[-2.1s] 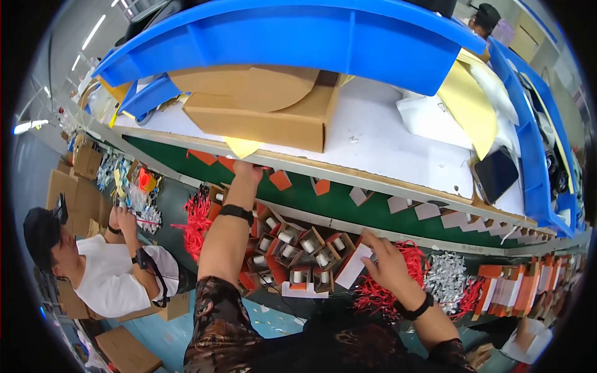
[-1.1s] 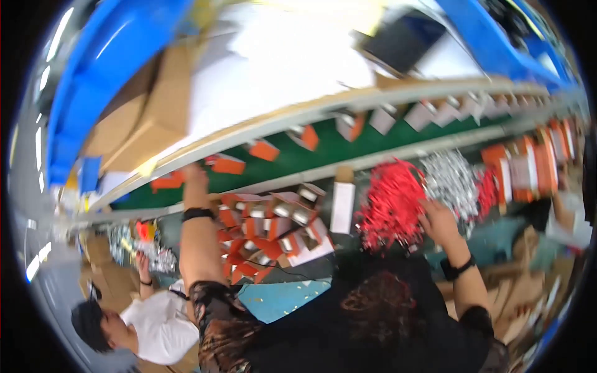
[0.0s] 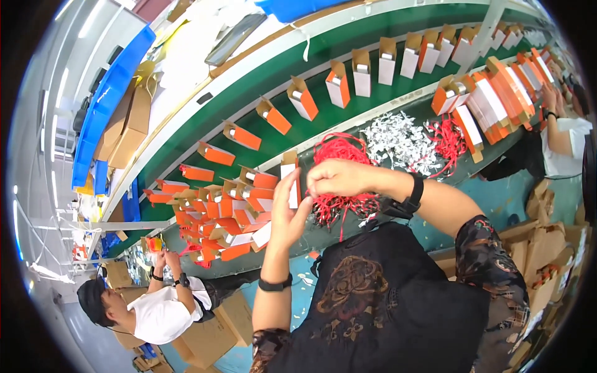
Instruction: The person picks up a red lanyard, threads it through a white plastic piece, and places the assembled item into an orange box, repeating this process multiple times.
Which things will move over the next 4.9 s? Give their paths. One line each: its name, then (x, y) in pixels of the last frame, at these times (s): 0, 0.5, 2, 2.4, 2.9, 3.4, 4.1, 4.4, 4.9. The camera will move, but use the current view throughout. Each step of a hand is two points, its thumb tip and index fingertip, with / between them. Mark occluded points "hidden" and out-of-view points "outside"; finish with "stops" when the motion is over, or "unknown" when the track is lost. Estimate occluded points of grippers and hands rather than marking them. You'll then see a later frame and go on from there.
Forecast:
red lanyard: (311, 194) (295, 208) (310, 230) (311, 223) (319, 199) (220, 201) hidden hidden hidden
small white bundled piece: hidden hidden hidden hidden (312, 183) (211, 199) hidden hidden hidden
left hand: (305, 201)/(295, 180) (246, 171)/(269, 176) (298, 220)/(310, 225) (296, 214)/(307, 221) (307, 191)/(304, 178) (201, 194)/(204, 193) (181, 156)/(183, 144) (192, 147)/(197, 137) (207, 150)/(208, 149)
right hand: (315, 192)/(317, 196) (319, 194)/(299, 188) (378, 160)/(378, 156) (389, 153)/(390, 150) (323, 188)/(321, 179) (261, 214)/(247, 199) (340, 193)/(336, 181) (335, 189)/(330, 177) (354, 197)/(351, 184)

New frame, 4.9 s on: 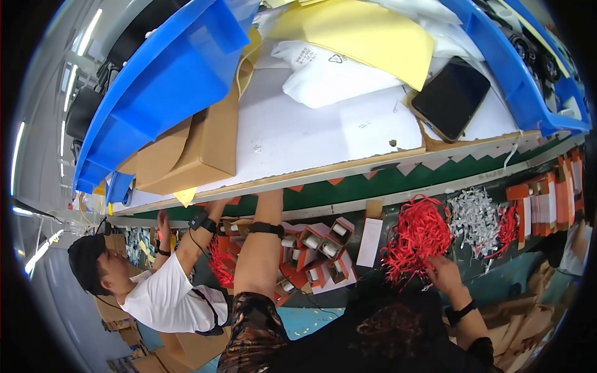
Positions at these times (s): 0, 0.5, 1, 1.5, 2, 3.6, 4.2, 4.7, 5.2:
red lanyard: hidden hidden hidden hidden hidden (428, 289) (424, 284) (387, 290) (412, 289)
left hand: (271, 168)/(269, 163) (288, 187)/(280, 169) (287, 208)/(277, 190) (374, 314)/(372, 297) (444, 325)/(457, 282) (378, 263)/(390, 269) (410, 268)/(414, 277) (391, 282)/(386, 290) (414, 281)/(415, 267)
right hand: (429, 272)/(430, 259) (433, 278)/(435, 267) (400, 261)/(403, 251) (419, 260)/(424, 258) (453, 321)/(464, 302) (460, 300)/(465, 299) (441, 285)/(442, 278) (455, 227)/(456, 223) (483, 227)/(486, 224)

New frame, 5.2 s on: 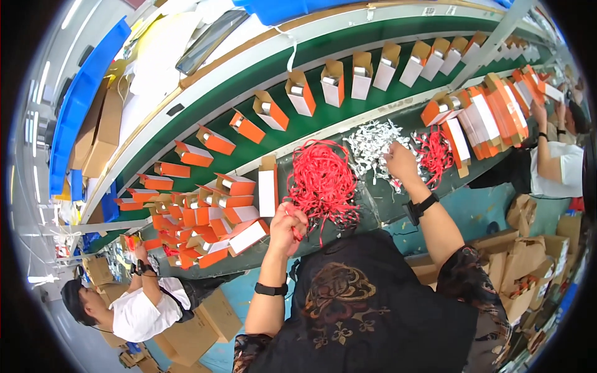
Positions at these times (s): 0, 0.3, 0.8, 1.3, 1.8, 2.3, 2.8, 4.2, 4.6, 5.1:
red lanyard: (295, 228) (305, 217) (198, 200) (164, 164) hidden hidden hidden hidden hidden hidden
red lanyard: hidden hidden hidden hidden hidden hidden (307, 184) hidden (274, 240) (282, 252)
left hand: (295, 220)/(290, 204) (296, 210)/(290, 190) (168, 195)/(179, 196) (146, 164)/(149, 153) (152, 166)/(158, 155) (143, 219)/(148, 211) (242, 246)/(243, 240) (285, 222)/(307, 215) (263, 231)/(276, 245) (279, 249)/(284, 247)
right hand: (388, 157)/(393, 153) (312, 202)/(309, 196) (306, 218)/(300, 205) (351, 217)/(350, 206) (352, 198)/(350, 188) (331, 193)/(334, 189) (304, 171)/(308, 172) (295, 234)/(302, 232) (345, 192)/(350, 194) (363, 171)/(363, 171)

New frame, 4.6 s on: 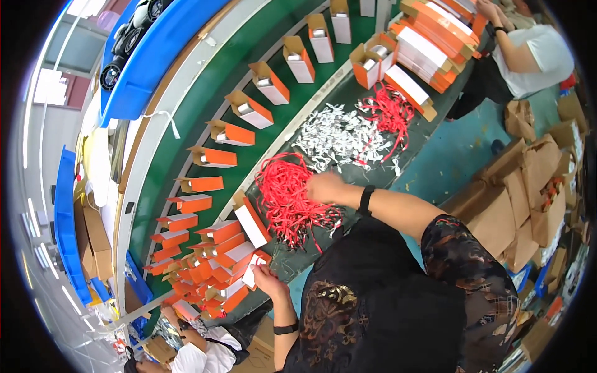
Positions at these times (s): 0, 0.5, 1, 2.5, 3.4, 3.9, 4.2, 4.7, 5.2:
red lanyard: (264, 269) (277, 275) (236, 267) (156, 242) stops
red lanyard: hidden hidden hidden hidden (272, 230) (226, 255) (242, 277) (254, 249) (263, 227)
left hand: (249, 266)/(266, 273) (274, 274)/(279, 270) (222, 265)/(222, 255) (150, 246)/(152, 242) (251, 268)/(235, 257) (194, 269)/(208, 262) (186, 272)/(196, 267) (261, 231)/(271, 219) (261, 220)/(270, 207)
right hand: (308, 197)/(316, 196) (317, 169)/(317, 168) (244, 264)/(241, 261) (304, 207)/(298, 201) (272, 220)/(277, 221) (254, 265)/(236, 239) (269, 286)/(262, 282) (263, 254)/(269, 253) (272, 230)/(274, 217)

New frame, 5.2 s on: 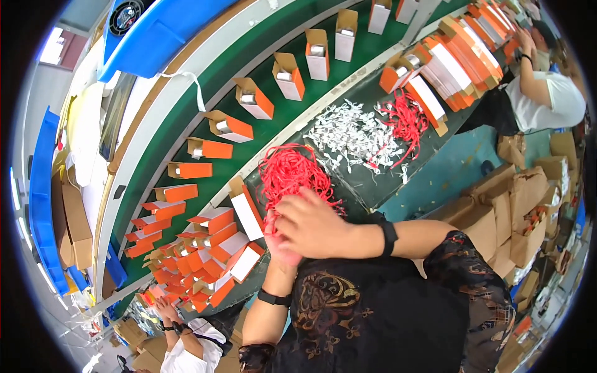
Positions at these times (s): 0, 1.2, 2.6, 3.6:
red lanyard: (271, 227) (190, 245) hidden hidden
left hand: (267, 217)/(280, 204) (165, 246)/(172, 245) (136, 225)/(138, 212) (155, 218)/(153, 214)
right hand: (285, 232)/(288, 219) (233, 264)/(221, 256) (282, 197)/(277, 191) (308, 198)/(303, 189)

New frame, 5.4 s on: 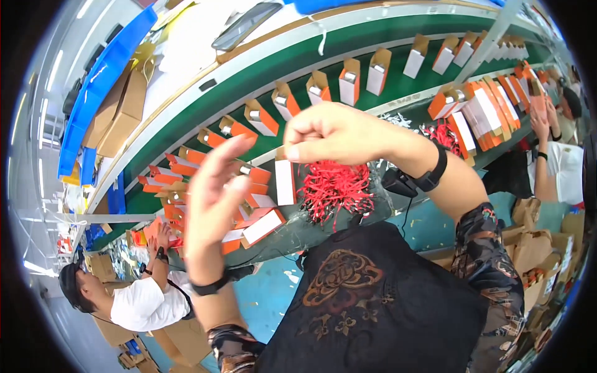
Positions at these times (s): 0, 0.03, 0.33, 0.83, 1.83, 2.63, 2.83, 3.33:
red lanyard: (292, 170) (288, 166) (279, 147) (284, 146) hidden (310, 205) (297, 194) (185, 187)
small white bundled piece: hidden hidden hidden hidden hidden (378, 144) (319, 165) (188, 193)
left hand: (228, 181)/(226, 145) (259, 176)/(256, 139) (267, 156)/(286, 150) (250, 107)/(264, 126) (310, 175)/(330, 171) (310, 209)/(309, 193) (291, 194)/(288, 184) (164, 186)/(176, 187)
right hand: (292, 155)/(300, 157) (289, 156)/(298, 158) (303, 127)/(310, 132) (306, 175)/(298, 185) (326, 192)/(327, 182) (380, 145)/(381, 141) (320, 160)/(319, 157) (272, 180)/(264, 172)

